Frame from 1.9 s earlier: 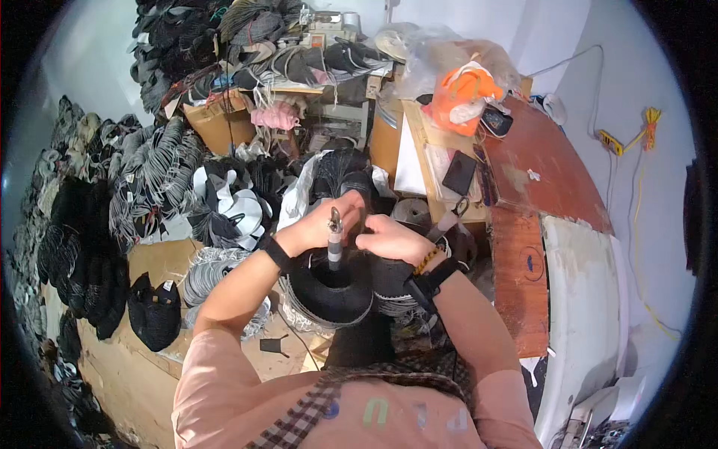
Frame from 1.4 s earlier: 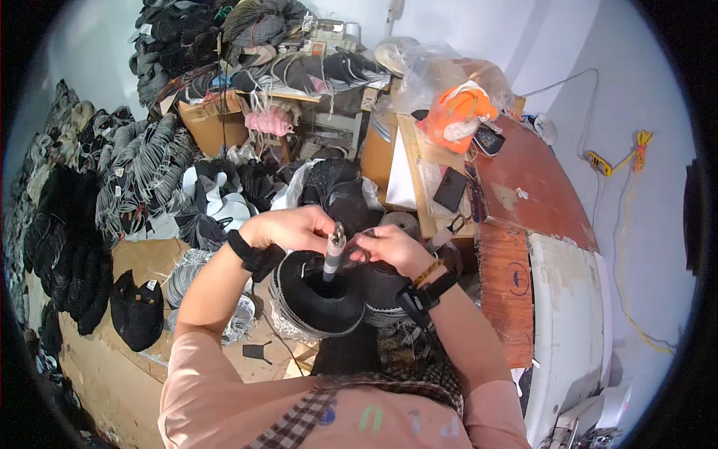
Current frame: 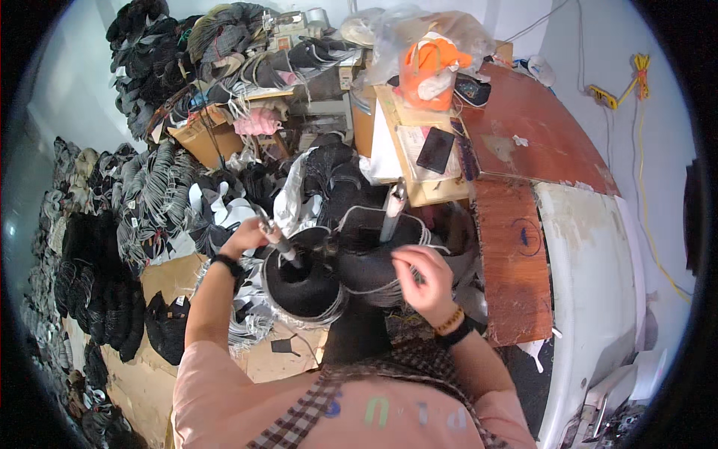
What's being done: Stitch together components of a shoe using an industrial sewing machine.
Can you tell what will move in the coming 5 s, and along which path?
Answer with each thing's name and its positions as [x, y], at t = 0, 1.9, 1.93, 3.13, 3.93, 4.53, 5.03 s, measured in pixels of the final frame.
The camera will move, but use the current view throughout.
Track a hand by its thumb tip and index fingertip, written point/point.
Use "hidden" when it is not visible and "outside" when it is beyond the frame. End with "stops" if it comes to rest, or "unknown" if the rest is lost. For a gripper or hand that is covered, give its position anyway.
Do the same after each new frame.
bundle of stitched shoe uppers with grey edges: [337, 275] [137, 196] [144, 200] [295, 269] hidden hidden hidden
left hand: [271, 232]/[269, 234] [236, 259]/[251, 247] [230, 263]/[245, 250] [494, 282]/[487, 285] [560, 365]/[560, 359] [568, 411]/[574, 402] [570, 408]/[579, 396]
right hand: [403, 260]/[401, 259] [279, 117]/[256, 97] [270, 149]/[260, 107] [591, 366]/[589, 351] outside outside outside

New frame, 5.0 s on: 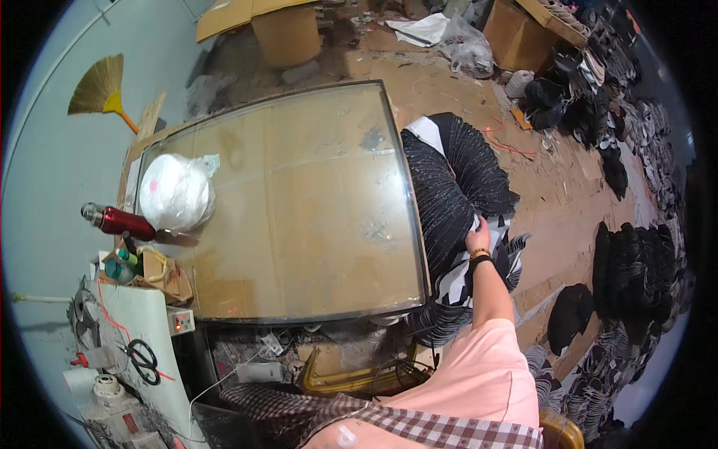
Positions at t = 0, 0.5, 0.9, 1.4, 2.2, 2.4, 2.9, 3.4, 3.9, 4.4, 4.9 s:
large bundle of black and white shoe uppers: [458, 189] [455, 186] [453, 175] [498, 217] [295, 238] [299, 234] [287, 235] [306, 230] [304, 226] [279, 220] [281, 220]
left hand: [181, 436]/[173, 435] [168, 433]/[158, 433] [176, 433]/[164, 436] [174, 424]/[185, 436] outside [229, 445]/[214, 436] [224, 290]/[199, 280] [221, 283]/[196, 269] [229, 292]/[209, 286] [235, 301]/[222, 302] [217, 270]/[194, 252]
right hand: [473, 231]/[478, 217] [459, 222]/[465, 204] [456, 215]/[465, 207] [517, 188]/[527, 200] [346, 212]/[346, 198] [347, 202]/[339, 191] [231, 279]/[225, 270] [273, 398]/[268, 393] [229, 269]/[245, 269] [225, 214]/[223, 221] [222, 239]/[216, 246]

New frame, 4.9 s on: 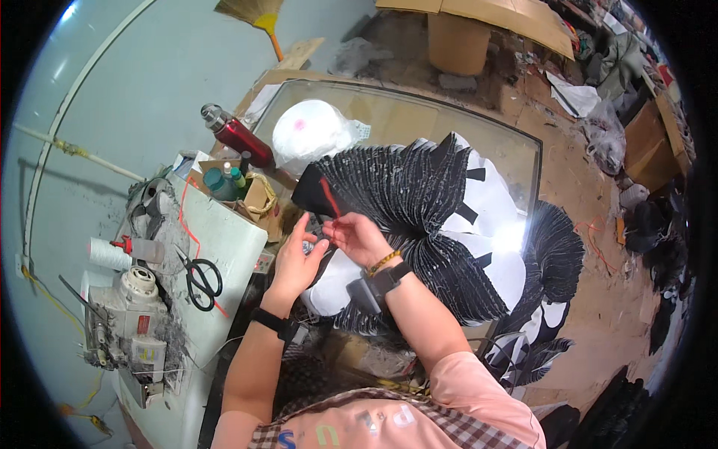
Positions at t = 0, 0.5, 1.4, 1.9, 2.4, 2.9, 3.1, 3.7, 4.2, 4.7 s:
red plastic tie string: [331, 202] [312, 208] [244, 274] [332, 301] outside outside outside hidden hidden hidden
left hand: [325, 245]/[309, 216] [321, 219]/[328, 229] [154, 345]/[178, 353] [325, 358]/[333, 365] unknown
right hand: [341, 217]/[331, 219] [337, 225]/[324, 227] [326, 218]/[326, 196] [347, 215]/[341, 206] [311, 229]/[318, 242] [186, 447]/[168, 436] outside unknown

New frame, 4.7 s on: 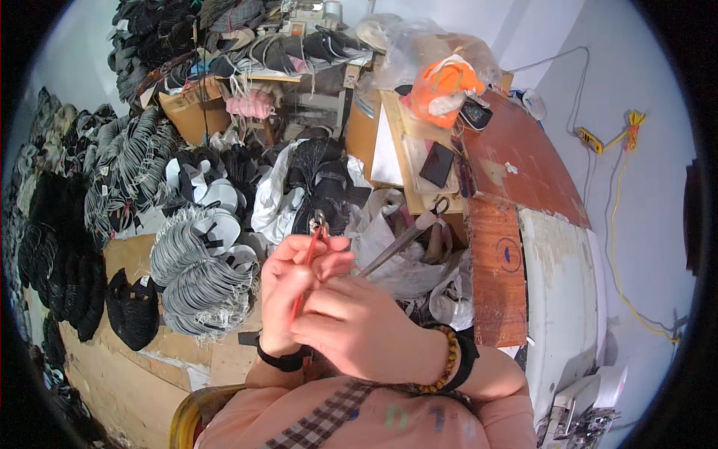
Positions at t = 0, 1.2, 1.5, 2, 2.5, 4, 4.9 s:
red plastic tie string: [307, 267] [320, 244] [325, 245] [411, 292] [355, 278] [422, 234] [418, 207]
left hand: [287, 257]/[316, 244] [314, 259]/[311, 263] [347, 277]/[345, 273] [343, 279]/[344, 286] [399, 337]/[394, 337] [403, 240]/[401, 233] [416, 177]/[413, 182]
right hand: [316, 332]/[307, 325] [335, 224]/[343, 220] [350, 260]/[340, 243] [585, 269]/[578, 258] [514, 256]/[510, 248] [441, 236]/[425, 233] [433, 192]/[435, 195]

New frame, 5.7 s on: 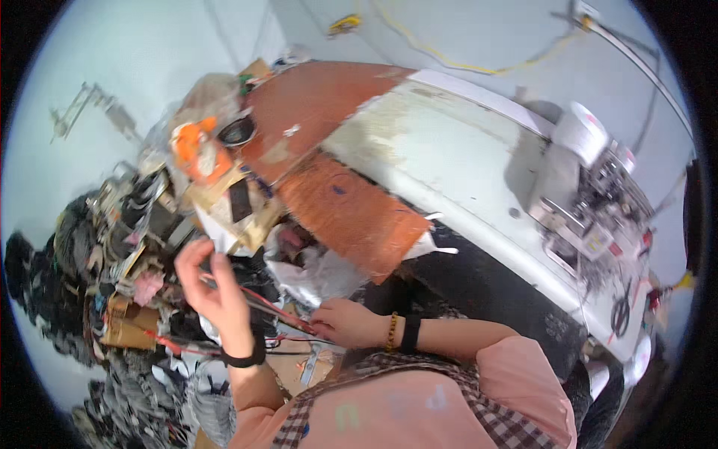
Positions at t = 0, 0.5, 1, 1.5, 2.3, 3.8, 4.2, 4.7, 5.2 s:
small stack of black and white shoe uppers: hidden hidden outside outside [550, 344] [526, 318] [494, 296] [481, 281] [481, 277]
red plastic tie string: [275, 314] hidden hidden hidden hidden hidden [222, 272] [222, 272] hidden
left hand: [222, 258]/[213, 245] [360, 213]/[356, 199] [464, 187]/[449, 154] [540, 233]/[546, 217] [563, 297]/[566, 307] [488, 254]/[514, 270] [441, 240]/[466, 258] [373, 247]/[372, 231] [489, 136]/[497, 150]
right hand: [317, 327]/[317, 324] [547, 340]/[546, 332] outside outside [559, 373]/[572, 362] [547, 346]/[543, 346] [503, 284]/[492, 283] [477, 270]/[478, 272] [529, 265]/[546, 240]

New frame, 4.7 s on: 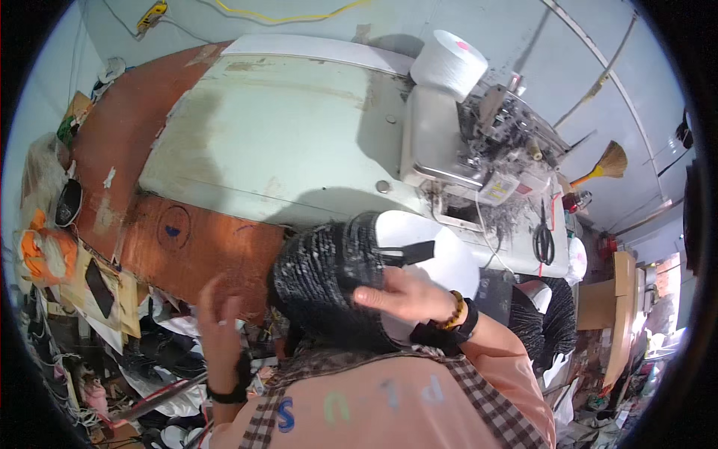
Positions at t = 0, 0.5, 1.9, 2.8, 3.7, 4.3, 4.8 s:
small stack of black and white shoe uppers: [370, 278] [369, 274] [373, 262] [384, 257] [384, 257] [375, 261] [395, 268]
white cord: [482, 224] [482, 224] [482, 224] [471, 196] [465, 174] [472, 186] [472, 186]
left hand: [232, 301]/[222, 281] [286, 231]/[322, 229] unknown
right hand: [360, 297]/[362, 277] [423, 250]/[436, 215] [457, 260]/[467, 233] [481, 213]/[476, 211] [488, 203]/[487, 200] [423, 247]/[438, 207] [461, 235]/[463, 226]

